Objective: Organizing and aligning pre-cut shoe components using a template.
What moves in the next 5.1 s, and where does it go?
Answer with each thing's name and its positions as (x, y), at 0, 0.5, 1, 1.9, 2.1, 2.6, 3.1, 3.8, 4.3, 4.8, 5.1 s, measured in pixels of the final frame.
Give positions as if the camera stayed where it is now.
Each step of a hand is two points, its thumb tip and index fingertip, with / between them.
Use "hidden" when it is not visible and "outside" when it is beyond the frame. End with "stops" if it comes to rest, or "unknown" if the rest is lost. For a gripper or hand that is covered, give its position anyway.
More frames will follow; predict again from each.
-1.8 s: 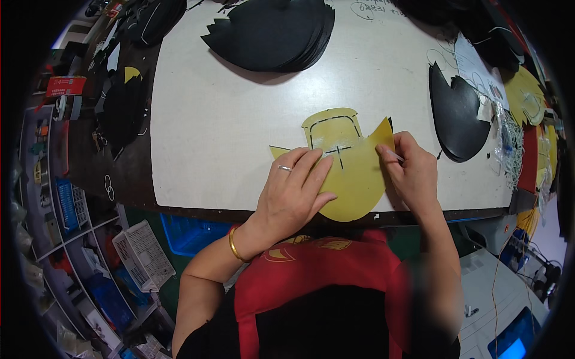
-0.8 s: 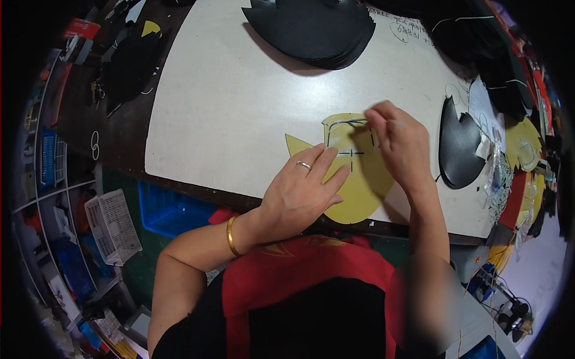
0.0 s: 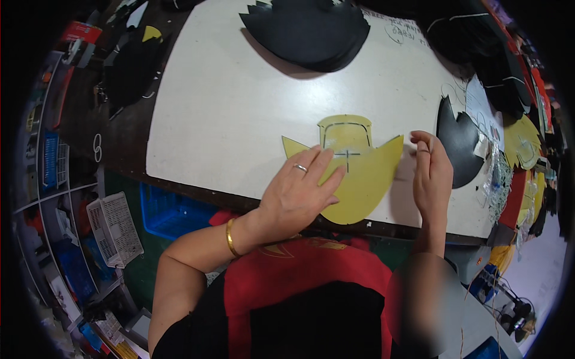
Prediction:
yellow shoe template: (350, 171) (460, 149) (431, 139) (345, 177) (345, 177) (348, 176) (349, 176) (350, 174) (459, 159) (350, 174) (345, 173)
thin marking pen: (422, 151) hidden hidden (398, 173) (391, 178) (382, 155) (382, 156) hidden hidden (407, 162) (398, 164)
black shoe upper piece: (303, 30) (303, 30) (338, 162) hidden hidden hidden hidden hidden hidden (462, 153) (462, 153)
black shoe upper piece: hidden hidden (315, 109) (315, 109) (315, 109) (315, 109) (315, 109) (315, 109) (334, 140) hidden hidden
left hand: (331, 199)/(341, 168) (310, 89)/(324, 67) (329, 210)/(339, 202) (323, 195)/(336, 165) (322, 195)/(334, 168) (327, 196)/(336, 171) (331, 198)/(340, 171) (332, 195)/(336, 170) (330, 200)/(334, 177) (328, 191)/(334, 169) (326, 195)/(334, 167)
right hand: (407, 145)/(404, 143) (483, 159)/(479, 159) (474, 168)/(471, 158) (385, 162)/(390, 161) (382, 164)/(389, 165) (377, 146)/(376, 148) (378, 150)/(385, 156) (415, 150)/(413, 151) (487, 173)/(489, 170) (390, 153)/(392, 153) (382, 152)/(390, 152)

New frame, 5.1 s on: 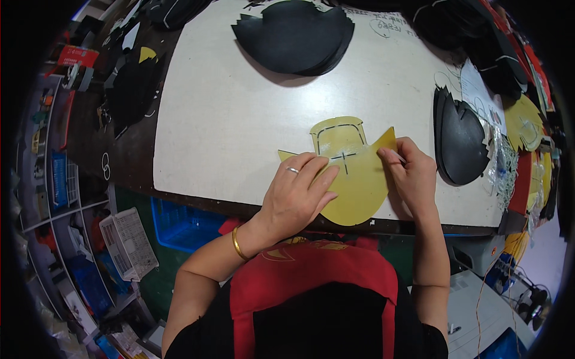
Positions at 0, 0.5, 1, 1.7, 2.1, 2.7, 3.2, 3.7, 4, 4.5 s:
yellow shoe template: (347, 173) (348, 173) (351, 174) (349, 171) (350, 171) (466, 131) (354, 165) (351, 170) (347, 166) (345, 164)
thin marking pen: (400, 159) (384, 143) (363, 125) (381, 179) (392, 169) (405, 156) (414, 147) (409, 154) (401, 151) (395, 145)
black shoe upper piece: (292, 38) (292, 38) (292, 38) (292, 38) (292, 38) (341, 153) hidden hidden hidden hidden
left hand: (330, 196)/(334, 168) (328, 196)/(333, 172) (332, 195)/(339, 168) (332, 195)/(337, 169) (329, 188)/(337, 164) (337, 195)/(346, 186) (302, 166)/(306, 158) (329, 186)/(335, 166) (327, 183)/(335, 163) (323, 180)/(328, 165)
right hand: (382, 148)/(391, 148) (401, 139)/(408, 140) (351, 124)/(357, 125) (367, 164)/(373, 162) (390, 156)/(393, 152) (496, 163)/(490, 158) (396, 148)/(400, 144) (392, 150)/(398, 147) (389, 146)/(396, 148) (393, 129)/(399, 133)

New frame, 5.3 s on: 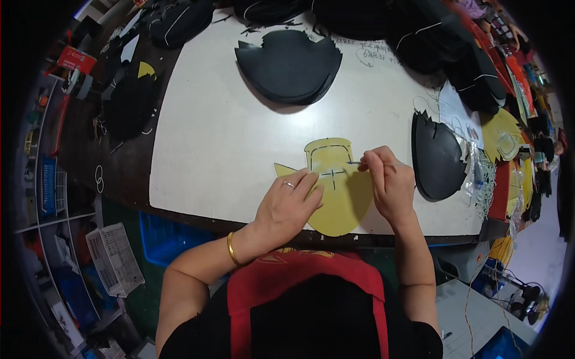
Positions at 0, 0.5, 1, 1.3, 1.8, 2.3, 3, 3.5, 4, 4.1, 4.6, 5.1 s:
yellow shoe template: (334, 188) (331, 195) (333, 196) (442, 161) outside (349, 212) (407, 152) (409, 150) (426, 142) (376, 165) (330, 193) (326, 190)
thin marking pen: (362, 163) (357, 205) hidden hidden hidden hidden hidden hidden hidden hidden (384, 172) (371, 172)
black shoe upper piece: (287, 66) (287, 66) (287, 66) (287, 66) (287, 66) (287, 66) (287, 70) (306, 47) (329, 185) (315, 189) hidden hidden
left hand: (316, 204)/(321, 186) (315, 211)/(317, 194) (312, 204)/(322, 191) (387, 279)/(411, 286) outside (316, 143)/(330, 125) (289, 113)/(288, 111) (293, 78)/(295, 76) (322, 229)/(321, 227) (324, 241)/(321, 236) (312, 210)/(317, 187) (311, 209)/(316, 190)
right hand: (362, 155)/(365, 163) (341, 193)/(352, 197) (371, 179)/(376, 175) (470, 169)/(469, 174) (498, 36)/(486, 31) (391, 187)/(391, 193) (454, 177)/(446, 175) (453, 177)/(444, 174) (458, 175)/(453, 171) (426, 173)/(420, 172) (368, 171)/(372, 166) (363, 168)/(370, 168)

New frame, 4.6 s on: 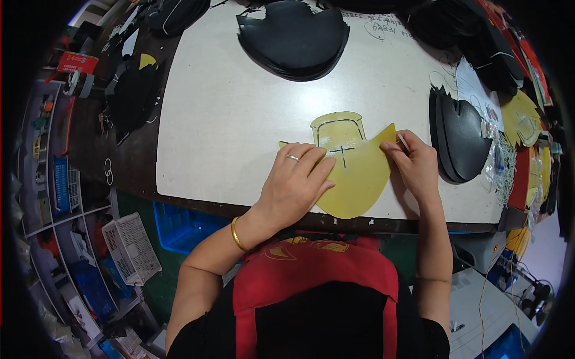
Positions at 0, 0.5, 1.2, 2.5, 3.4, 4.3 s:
yellow shoe template: (346, 166) (341, 164) (345, 163) (352, 160) (350, 164) (469, 142)
thin marking pen: (402, 144) (388, 144) (368, 145) (351, 117) hidden hidden
left hand: (326, 185)/(331, 160) (326, 184)/(330, 163) (335, 189)/(333, 163) (340, 189)/(337, 162) (340, 192)/(337, 164) (310, 76)/(319, 58)
right hand: (386, 142)/(390, 138) (381, 140)/(388, 140) (364, 148)/(364, 118) (334, 117)/(337, 118) (356, 151)/(364, 152) (499, 156)/(497, 158)

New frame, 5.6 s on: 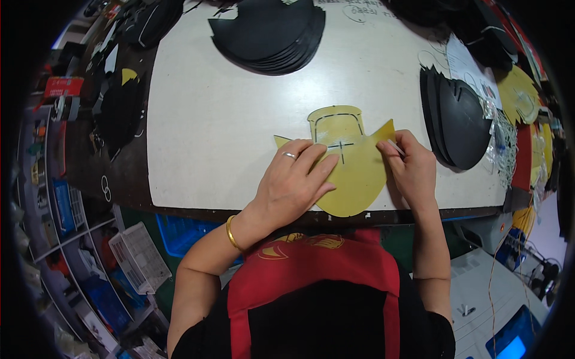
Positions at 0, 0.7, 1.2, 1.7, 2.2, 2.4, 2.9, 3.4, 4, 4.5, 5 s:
yellow shoe template: (343, 162) (344, 163) (347, 164) (345, 162) (359, 162) (471, 117) (468, 112) (328, 159) stops
thin marking pen: (396, 148) (367, 139) (374, 138) (382, 168) hidden hidden hidden (391, 130) (378, 131) (342, 124) (350, 142)
black shoe upper piece: (265, 29) (265, 29) (265, 29) (265, 29) (265, 29) (265, 29) (313, 153) hidden hidden hidden hidden
left hand: (327, 187)/(335, 158) (327, 187)/(331, 161) (333, 189)/(332, 162) (333, 186)/(331, 159) (330, 176)/(329, 151) (282, 84)/(290, 56) (323, 202)/(331, 194) (303, 163)/(306, 134) (314, 176)/(315, 150) (321, 186)/(317, 153) (323, 187)/(318, 154)
right hand: (381, 141)/(391, 140) (356, 132)/(357, 131) (374, 129)/(377, 132) (366, 155)/(373, 163) (412, 134)/(411, 138) (498, 128)/(492, 126) (507, 149)/(501, 142) (374, 129)/(377, 129) (367, 128)/(374, 128) (331, 117)/(335, 119) (332, 138)/(341, 141)

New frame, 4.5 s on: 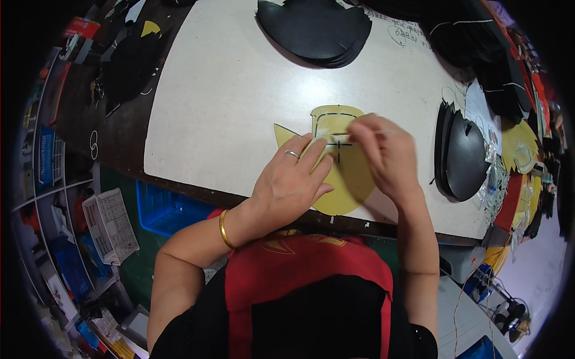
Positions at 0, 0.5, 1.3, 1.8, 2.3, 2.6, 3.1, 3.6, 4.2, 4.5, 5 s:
yellow shoe template: (341, 162) (340, 162) (357, 162) (472, 155) (356, 155) (345, 167) (344, 171) stops
thin marking pen: (364, 133) (369, 151) hidden hidden hidden hidden (394, 162) (408, 152) (376, 126) (375, 171) (414, 164)
black shoe upper piece: (313, 29) (313, 29) (313, 29) (337, 130) (312, 129) (295, 128) hidden hidden hidden hidden hidden
left hand: (325, 187)/(330, 155) (327, 188)/(330, 156) (325, 169)/(337, 138) (331, 173)/(341, 167) (326, 185)/(354, 161) (322, 201)/(348, 152) (322, 191)/(344, 158) (323, 193)/(338, 163) (328, 199)/(341, 165) (328, 199)/(339, 165) (326, 198)/(336, 165)
right hand: (357, 124)/(357, 126) (353, 144)/(359, 148) (409, 154)/(412, 146) (493, 190)/(487, 187) (425, 151)/(402, 129) (378, 152)/(387, 152) (376, 160)/(390, 166) (399, 152)/(407, 156) (370, 125)/(374, 130) (366, 158)/(371, 163) (392, 160)/(395, 156)

